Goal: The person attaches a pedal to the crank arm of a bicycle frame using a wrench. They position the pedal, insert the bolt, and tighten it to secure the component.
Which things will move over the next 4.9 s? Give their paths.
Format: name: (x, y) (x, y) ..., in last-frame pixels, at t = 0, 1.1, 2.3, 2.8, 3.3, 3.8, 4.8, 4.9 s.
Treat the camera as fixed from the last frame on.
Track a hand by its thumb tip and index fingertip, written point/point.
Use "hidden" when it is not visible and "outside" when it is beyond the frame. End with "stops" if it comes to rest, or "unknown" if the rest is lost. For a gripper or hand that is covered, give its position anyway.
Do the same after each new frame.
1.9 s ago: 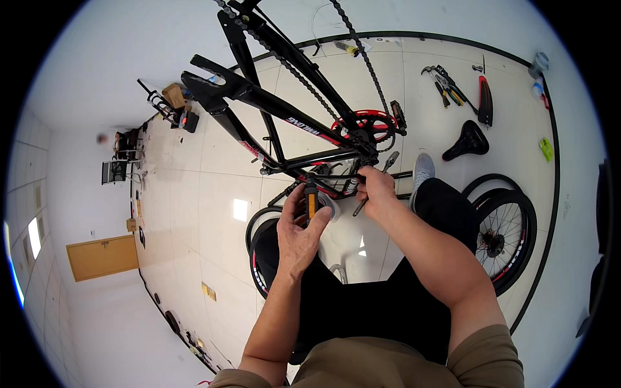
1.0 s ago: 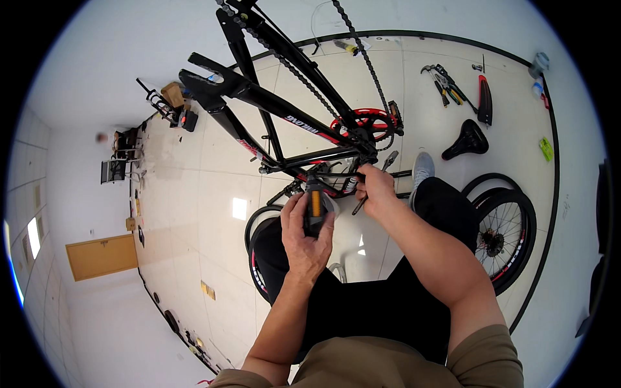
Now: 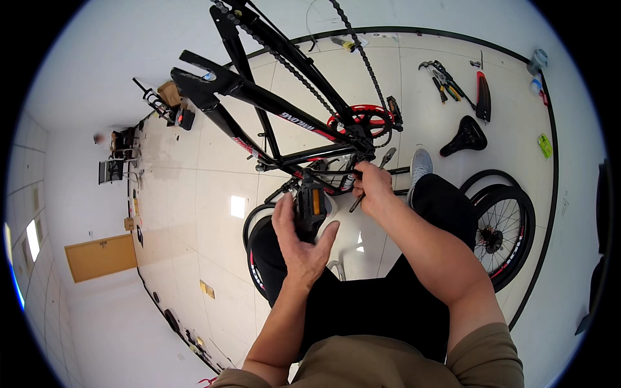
left hand: (326, 219)/(291, 194) (303, 211)/(284, 194) (292, 216)/(287, 196) (299, 217)/(312, 206) (298, 208)/(301, 196) (313, 210)/(288, 193) (325, 218)/(296, 198) (313, 214)/(304, 199)

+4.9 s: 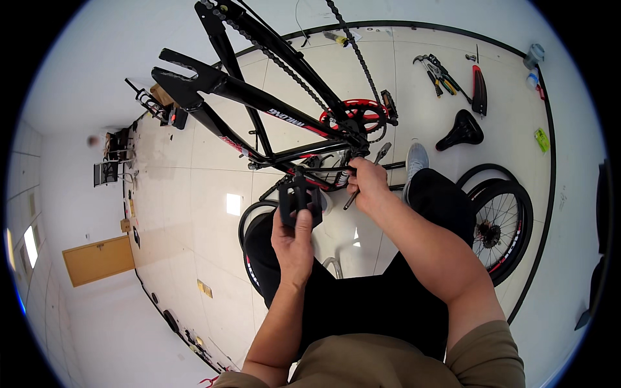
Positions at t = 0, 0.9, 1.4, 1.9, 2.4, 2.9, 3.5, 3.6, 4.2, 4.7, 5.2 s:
left hand: (307, 212)/(298, 197) (295, 209)/(292, 192) (315, 207)/(285, 186) (287, 207)/(300, 197) (290, 206)/(298, 193) (316, 208)/(292, 190) (293, 202)/(297, 193) (293, 202)/(296, 193) (304, 207)/(271, 190) (314, 208)/(292, 188) (294, 213)/(308, 203)

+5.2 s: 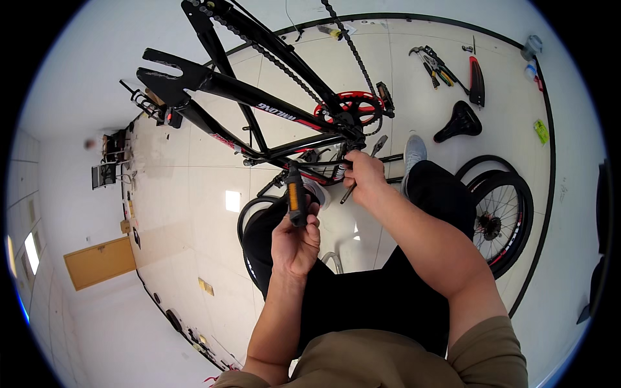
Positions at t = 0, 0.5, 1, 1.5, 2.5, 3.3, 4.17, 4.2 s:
left hand: (291, 209)/(305, 198) (287, 205)/(292, 196) (289, 205)/(304, 199) (283, 207)/(286, 201) (290, 211)/(300, 205) (273, 209)/(285, 196) (317, 213)/(295, 196) (318, 213)/(298, 196)

